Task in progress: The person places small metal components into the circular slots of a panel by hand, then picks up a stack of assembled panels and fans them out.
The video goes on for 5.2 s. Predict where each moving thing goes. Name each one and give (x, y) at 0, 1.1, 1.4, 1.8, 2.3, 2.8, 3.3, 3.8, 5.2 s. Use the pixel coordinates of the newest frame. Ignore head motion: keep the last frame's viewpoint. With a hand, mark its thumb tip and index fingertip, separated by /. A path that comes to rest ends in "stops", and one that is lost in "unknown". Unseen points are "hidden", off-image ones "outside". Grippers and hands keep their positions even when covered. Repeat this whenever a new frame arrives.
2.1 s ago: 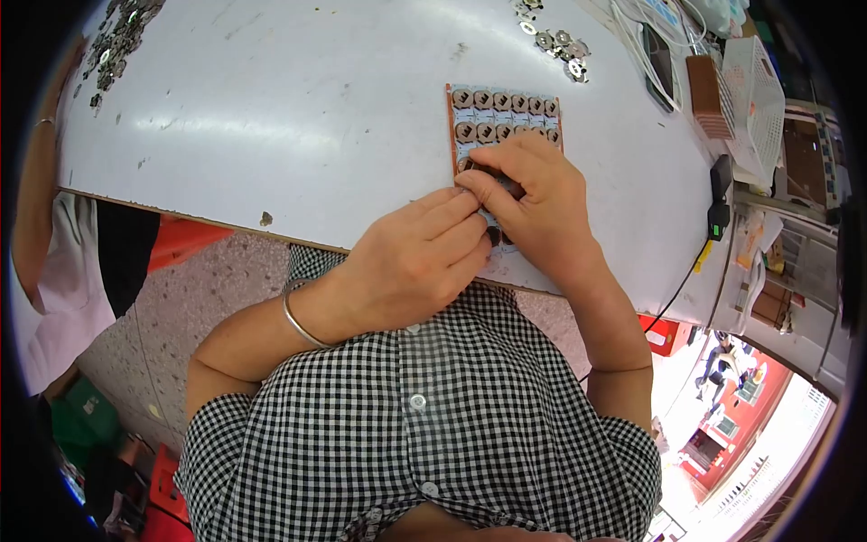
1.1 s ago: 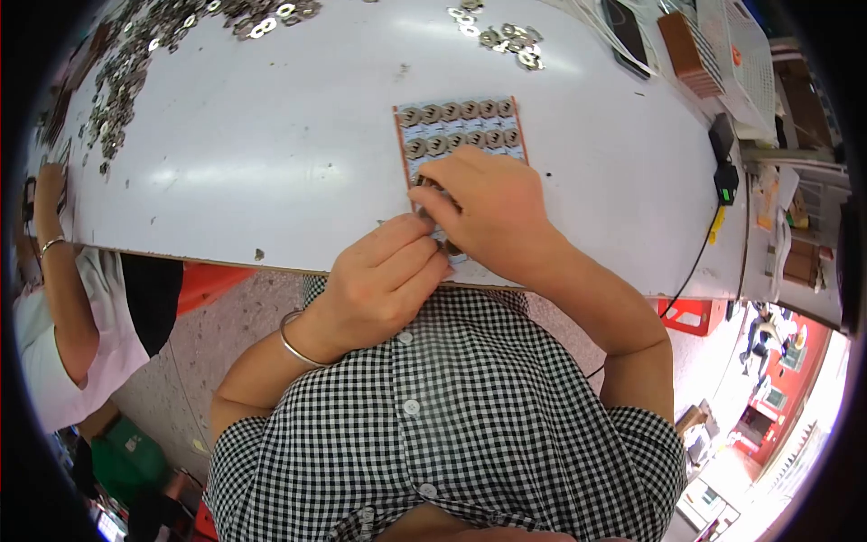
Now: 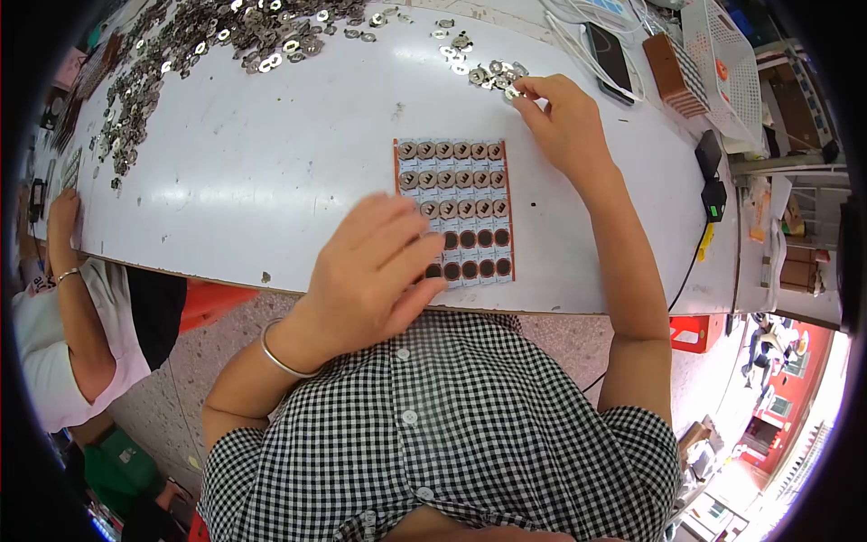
blue slotted panel with orange edges: (455, 210) (455, 210) (455, 210) (441, 203) (439, 204) (439, 204) (439, 205) (446, 195) (424, 200)
small round metal component: (512, 92) (528, 148) (515, 148) (498, 224) (493, 226) (493, 225) (491, 227) (488, 215) (488, 215)
left hand: (434, 290)/(437, 240) (423, 268)/(423, 158) (434, 263)/(439, 154) (449, 264)/(457, 162) (451, 265)/(458, 162) (451, 262)/(456, 161) (450, 263)/(454, 162) (448, 259)/(450, 154) (448, 267)/(444, 152)
right hand: (515, 103)/(518, 91) (534, 153)/(537, 145) (521, 151)/(517, 137) (504, 221)/(498, 214) (496, 226)/(499, 214) (494, 236)/(498, 215) (491, 240)/(494, 220) (532, 141)/(522, 120) (481, 217)/(479, 212)

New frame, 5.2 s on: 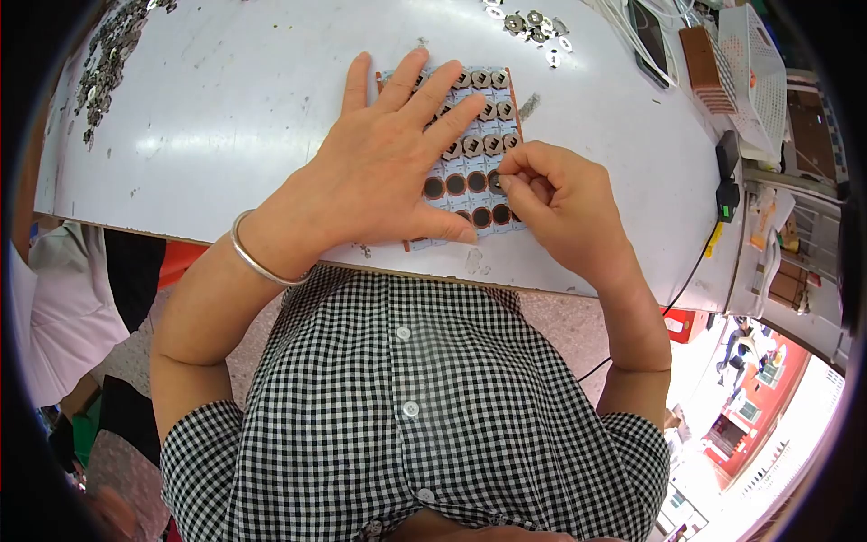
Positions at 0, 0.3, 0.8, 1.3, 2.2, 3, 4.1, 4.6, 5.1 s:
blue slotted panel with orange edges: (454, 152) (452, 151) (454, 152) (454, 151) (453, 154) (456, 154) (456, 150) (473, 147) (452, 153)
small round metal component: (553, 58) (553, 58) (553, 58) (555, 56) (557, 99) (567, 98) (476, 183) (478, 186) (481, 190)
left hand: (464, 234)/(474, 99) (463, 232)/(474, 97) (464, 231)/(474, 98) (459, 230)/(473, 98) (459, 230)/(473, 99) (462, 235)/(476, 100) (460, 230)/(468, 97) (468, 241)/(474, 103) (482, 111)/outside
right hand: (511, 181)/(509, 174) (506, 178)/(507, 167) (500, 191)/(509, 175) (561, 69)/(558, 51) (582, 104)/(575, 85) (584, 106)/(570, 94) (484, 180)/(489, 168) (489, 199)/(489, 185) outside

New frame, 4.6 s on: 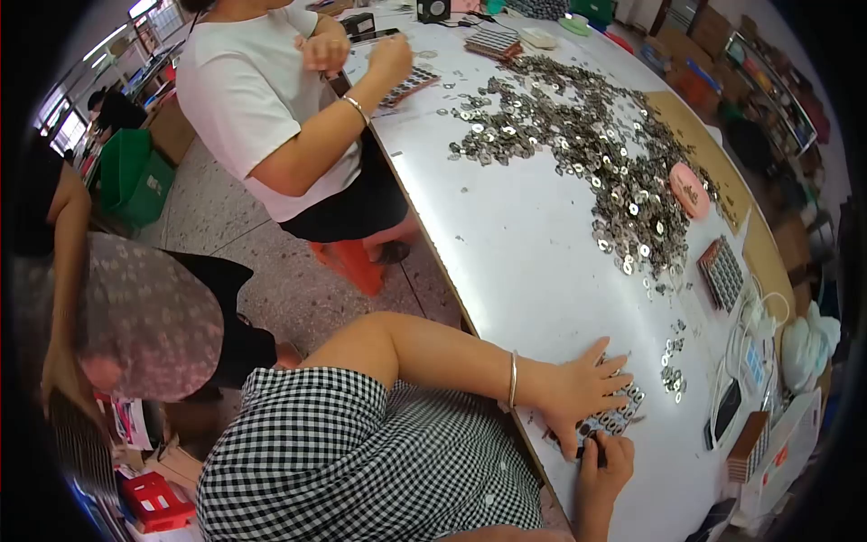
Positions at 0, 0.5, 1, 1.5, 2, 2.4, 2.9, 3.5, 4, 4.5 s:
blue slotted panel with orange edges: (604, 416) (594, 411) (594, 411) (594, 411) (594, 411) (594, 411) (595, 409) (586, 418) (591, 425) (592, 423)
stack of assembled panels: (721, 274) (721, 274) (718, 268) (787, 344) hidden hidden hidden hidden hidden hidden
left hand: (565, 454)/(624, 398) (632, 406)/(666, 343) (733, 242)/(717, 252) (797, 299)/(783, 309) (768, 481)/(776, 454) (724, 391)/(725, 368) (553, 458)/(610, 428) (545, 457)/(588, 435) (552, 456)/(597, 431) (554, 446)/(614, 400)
right hand: (590, 444)/(597, 437) (738, 303)/(733, 318) (727, 267)/(723, 285) (801, 359)/(797, 346) unknown

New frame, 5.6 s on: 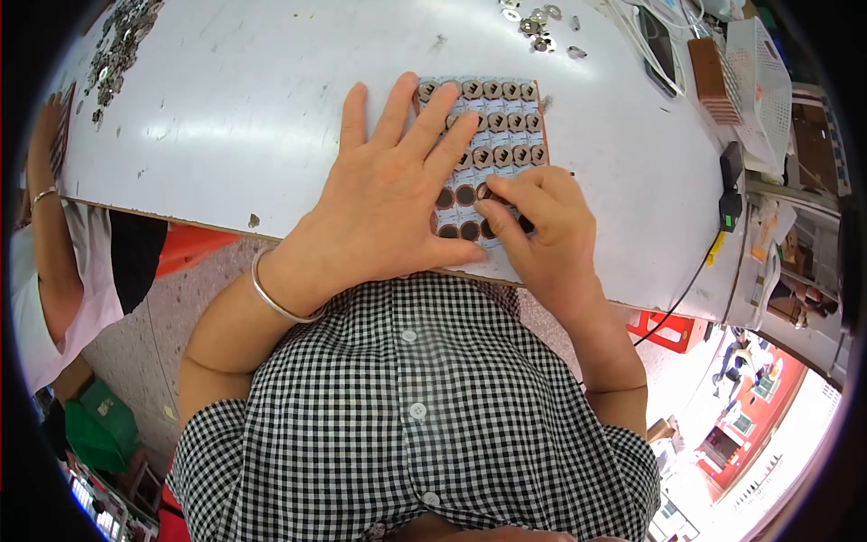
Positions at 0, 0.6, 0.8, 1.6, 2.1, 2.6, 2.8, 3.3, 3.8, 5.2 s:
blue slotted panel with orange edges: (486, 159) (481, 157) (483, 158) (487, 158) (487, 146) (486, 149) (487, 150) (487, 156) (497, 158) (486, 141)
small round metal component: (485, 192) (456, 151) stops
small round metal component: (576, 53) (571, 46) (564, 45) (571, 117) (469, 197) (466, 193) (465, 190) (465, 193) hidden hidden
left hand: (469, 250)/(465, 116) (470, 253)/(461, 117) (464, 253)/(461, 118) (466, 250)/(461, 116) (463, 248)/(449, 110) (463, 244)/(449, 110) (465, 244)/(449, 110) (468, 239)/(450, 110) (471, 247)/(448, 111) (465, 237)/(442, 109)
right hand: (486, 204)/(494, 187) (597, 51)/(593, 44) (599, 58)/(593, 49) (569, 115)/(560, 104) (483, 194)/(480, 188) (475, 199)/(474, 187) (470, 195)/(476, 177) (479, 198)/(482, 181) (558, 38)/(559, 31) (457, 191)/(456, 189)

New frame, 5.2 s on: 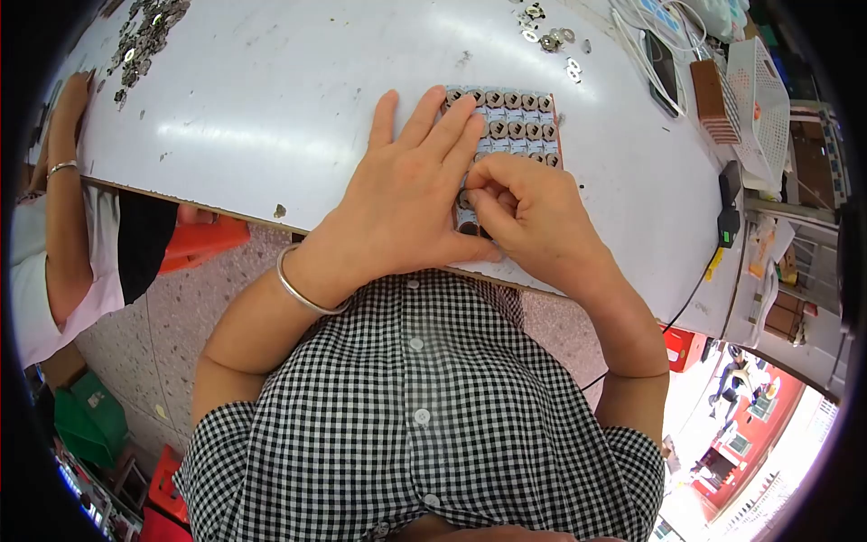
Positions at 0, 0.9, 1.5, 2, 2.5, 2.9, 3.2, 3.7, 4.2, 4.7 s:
blue slotted panel with orange edges: (504, 152) (498, 151) (486, 125) stops
small round metal component: (466, 198) (439, 160) stops
small round metal component: hidden hidden (571, 68) (567, 69) (506, 160) (541, 191) stops
left hand: (484, 239)/(469, 118) (471, 228)/(460, 108) (457, 210)/(442, 81) (458, 213)/(442, 84) (455, 223)/(458, 90) (451, 214)/(455, 92) stops
right hand: (481, 194)/(479, 192) (514, 169)/(511, 151) (584, 76)/(577, 65) (575, 74)/(566, 62) (516, 165)/(512, 157) (545, 189)/(542, 181) (541, 192)/(539, 177) (532, 204)/(538, 181) (548, 191)/(554, 166) (583, 78)/(581, 65)

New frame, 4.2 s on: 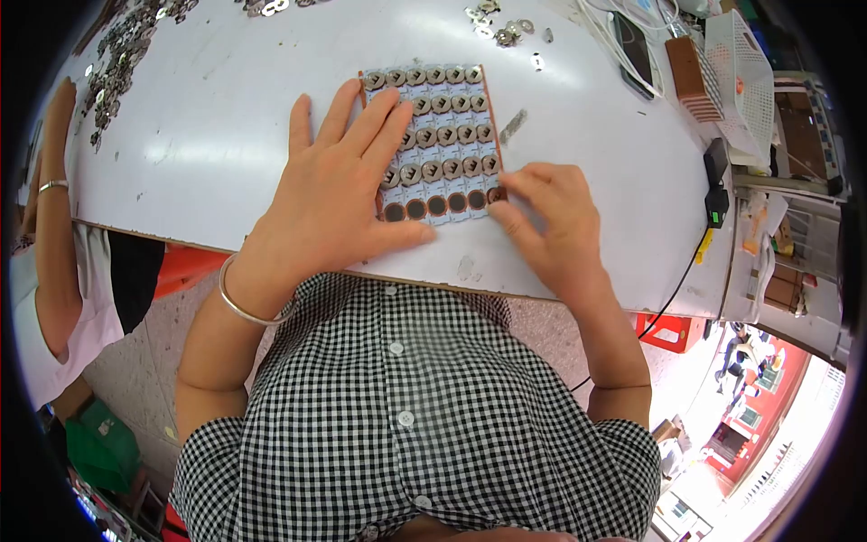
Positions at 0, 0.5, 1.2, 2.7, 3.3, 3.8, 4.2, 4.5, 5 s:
small round metal component: (536, 61) (536, 65) (478, 199) (475, 198) (478, 198) (478, 198) (478, 198) hidden hidden
small round metal component: (547, 35) (547, 35) (547, 35) (547, 35) (548, 36) (545, 42) (555, 59) (475, 191) (457, 198)
right hand: (511, 193)/(513, 168) (544, 70)/(540, 56) (492, 193)/(481, 190) (479, 214)/(485, 190) (556, 35)/(554, 26) (550, 39)/(550, 29) (548, 54)/(550, 50) (482, 177)/(475, 169) (460, 201)/(464, 186)

